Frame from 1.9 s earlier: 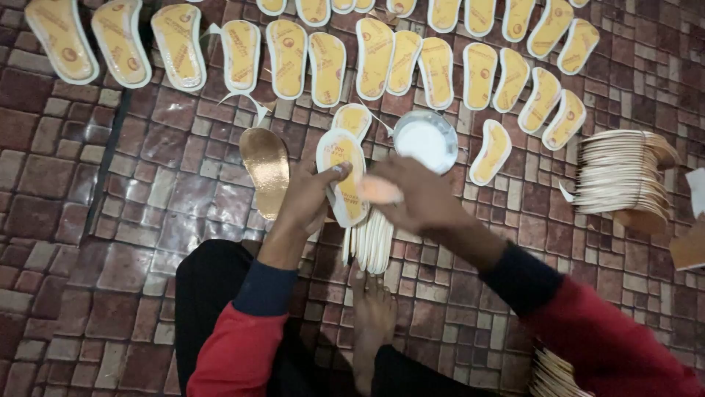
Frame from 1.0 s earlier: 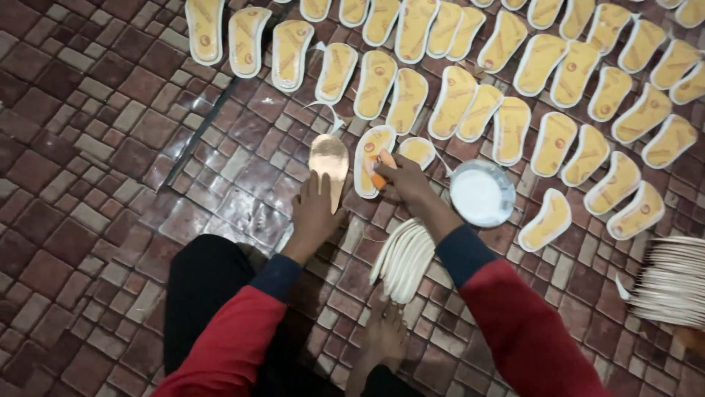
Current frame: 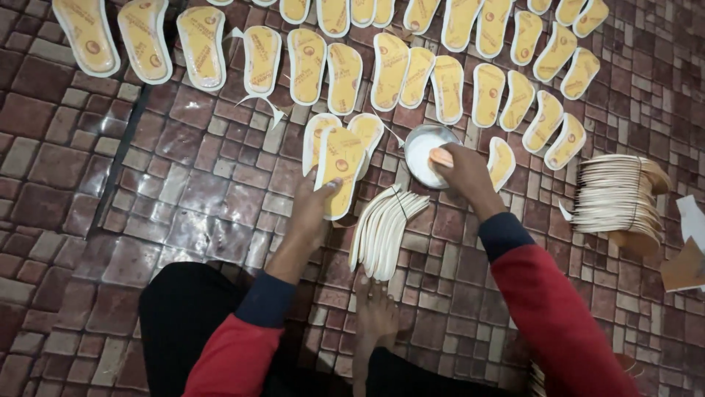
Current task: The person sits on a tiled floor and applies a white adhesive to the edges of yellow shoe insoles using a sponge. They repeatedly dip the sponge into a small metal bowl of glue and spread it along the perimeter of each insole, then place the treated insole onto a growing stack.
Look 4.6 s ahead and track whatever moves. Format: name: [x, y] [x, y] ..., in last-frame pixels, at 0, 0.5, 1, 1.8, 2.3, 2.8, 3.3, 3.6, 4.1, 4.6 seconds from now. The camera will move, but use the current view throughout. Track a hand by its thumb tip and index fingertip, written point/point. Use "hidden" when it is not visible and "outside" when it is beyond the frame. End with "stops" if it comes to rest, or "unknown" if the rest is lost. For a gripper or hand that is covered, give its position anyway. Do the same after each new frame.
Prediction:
orange sponge: [441, 158] [478, 176] [406, 168] [401, 166] [396, 173] [347, 175] [376, 153] [366, 213] [380, 183] [366, 171]
yellow insole with gold back: [339, 172] [352, 178] [361, 170] [353, 167] [340, 160] [339, 211] [339, 201] [319, 191] [317, 175] [318, 153]
left hand: [339, 180]/[322, 163] [350, 186]/[342, 167] [358, 196]/[352, 166] [345, 192]/[343, 163] [335, 183]/[321, 153] [344, 192]/[336, 161] [352, 193]/[341, 162] [315, 173]/[308, 159] [341, 188]/[333, 169] [341, 185]/[340, 172]
right hand: [435, 167]/[439, 149] [466, 186]/[475, 168] [390, 174]/[403, 152] [382, 179]/[394, 155] [389, 182]/[394, 154] [349, 188]/[333, 160] [369, 173]/[362, 145] [363, 220]/[349, 204] [374, 181]/[371, 169] [369, 183]/[354, 154]

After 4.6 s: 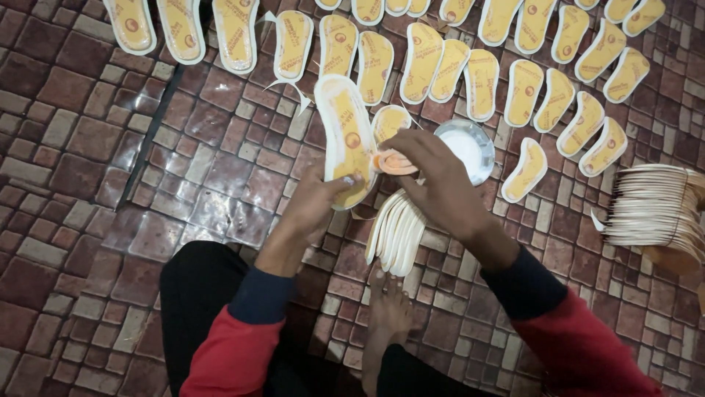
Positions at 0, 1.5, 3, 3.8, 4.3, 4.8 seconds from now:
orange sponge: [393, 163] [445, 150] [393, 164] [393, 156] [374, 200] [346, 177]
yellow insole with gold back: [347, 141] [335, 141] [370, 199] [356, 187] [335, 175] [299, 130]
left hand: [367, 176]/[366, 163] [360, 171]/[350, 157] [370, 185]/[365, 157] [360, 169]/[355, 148] [328, 156]/[326, 145] [297, 141]/[290, 117]
right hand: [396, 175]/[383, 145] [432, 159]/[441, 136] [391, 180]/[378, 151] [383, 174]/[381, 142] [366, 208]/[358, 188] [338, 173]/[340, 165]

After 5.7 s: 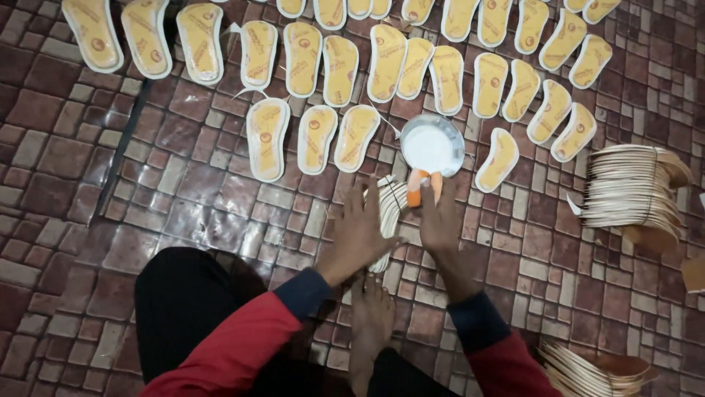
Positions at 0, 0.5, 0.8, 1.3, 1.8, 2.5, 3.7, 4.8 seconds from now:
orange sponge: [423, 187] [387, 165] [372, 172] [427, 179] [426, 211] [458, 159] [419, 167] [382, 223]
bundle of yellow insoles: [389, 212] [384, 216] [383, 219] [393, 228] [380, 225] [379, 235] [361, 235] [361, 235]
yellow insole with white edge: hidden hidden hidden hidden hidden [361, 210] [371, 182] [359, 161]
left hand: [401, 245]/[373, 178] [383, 248]/[368, 187] [384, 249]/[369, 194] [389, 263]/[386, 201] [385, 244]/[358, 182] [370, 221]/[347, 185] [371, 175]/[370, 165] [361, 182]/[359, 157]
right hand: [426, 181]/[430, 176] [388, 162]/[390, 152] [369, 164]/[371, 152] [422, 170]/[426, 168] [421, 203]/[422, 189] [442, 162]/[460, 146] [401, 181]/[413, 144] [372, 236]/[365, 214]

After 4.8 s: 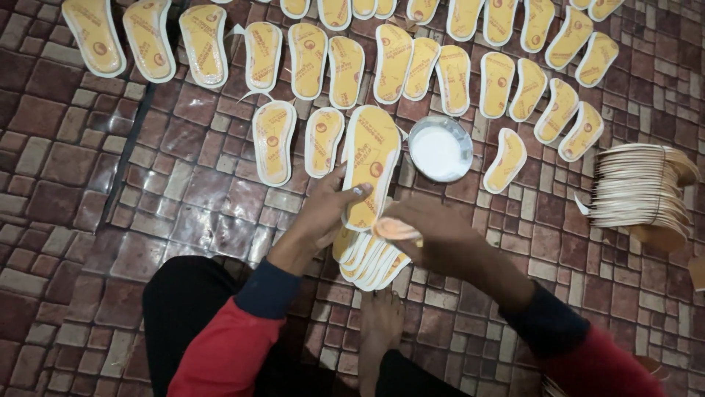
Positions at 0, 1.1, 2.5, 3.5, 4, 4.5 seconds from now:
orange sponge: [395, 229] [408, 169] [394, 160] [412, 163] [410, 169] [394, 193]
yellow insole with white edge: [370, 167] [349, 177] [364, 204] [371, 161] [369, 163] [341, 146]
left hand: [374, 188]/[370, 163] [346, 161]/[334, 150] [375, 185]/[365, 153] [384, 203]/[378, 176] [382, 198]/[377, 175] [364, 175]/[355, 154]
right hand: [385, 243]/[377, 220] [408, 171]/[398, 165] [388, 175]/[375, 146] [407, 170]/[395, 147] [408, 179]/[394, 154] [392, 200]/[381, 178]

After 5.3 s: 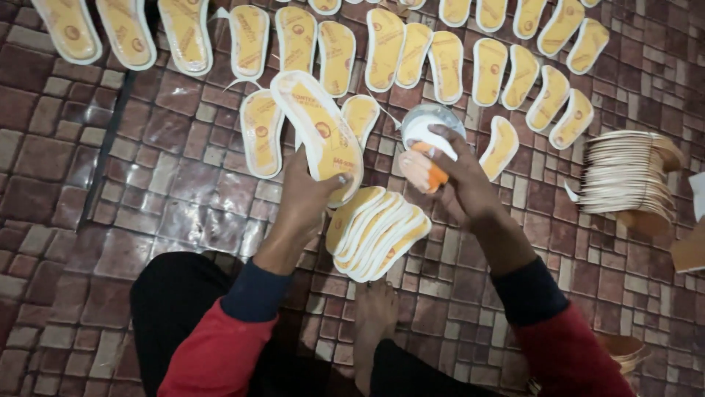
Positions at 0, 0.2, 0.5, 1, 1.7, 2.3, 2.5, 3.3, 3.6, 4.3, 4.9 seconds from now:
orange sponge: [423, 168] [444, 156] [465, 136] [438, 136] [485, 141] [394, 154] [418, 141] [394, 196] [390, 180] [382, 195] [312, 142]
yellow insole with white edge: [319, 135] [338, 145] [319, 146] [334, 171] [359, 187] [367, 201] [365, 197] [349, 175] [349, 178] [330, 177] [280, 143]
left hand: [352, 176]/[328, 139] [341, 158]/[313, 118] [308, 134]/[300, 126] [336, 155]/[333, 140] [364, 175]/[360, 152] [373, 185]/[368, 155] [368, 184]/[363, 156] [346, 161]/[336, 128] [342, 168]/[336, 137] [320, 143]/[314, 132] [278, 151]/[282, 126]
right hand: [433, 152]/[434, 132] [458, 138]/[449, 137] [457, 148]/[466, 120] [433, 149]/[436, 129] [473, 155]/[483, 133] [392, 174]/[376, 139] [410, 163]/[401, 128] [392, 214]/[377, 192] [382, 197]/[371, 164] [378, 214]/[376, 183] [308, 161]/[302, 125]

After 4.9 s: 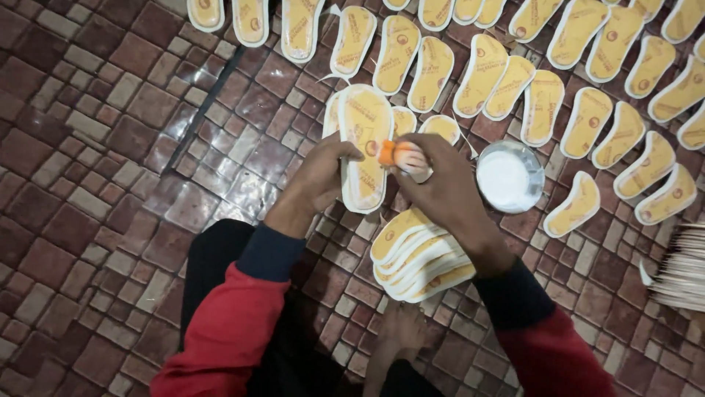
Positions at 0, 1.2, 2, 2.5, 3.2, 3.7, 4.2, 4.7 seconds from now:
orange sponge: [403, 157] [504, 186] [525, 180] [556, 210] [496, 214] [463, 247] [460, 249] [489, 186]
yellow insole with white edge: [365, 147] [302, 113] stops
yellow insole with white edge: hidden [407, 229] [433, 207] [447, 205] [456, 192] [454, 189] [443, 189] [430, 207]
left hand: [363, 155]/[371, 132] [386, 181]/[372, 152] [450, 217]/[433, 197] [457, 208]/[451, 203] [459, 210]/[457, 191] [452, 206]/[452, 190] [441, 203]/[437, 181] [446, 204]/[438, 174]
right hand: [394, 174]/[399, 138] [491, 192]/[514, 173] [514, 188]/[528, 169] [538, 214]/[556, 197] [481, 222]/[496, 197] [449, 260]/[456, 230] [444, 259]/[448, 228] [465, 193]/[489, 161]

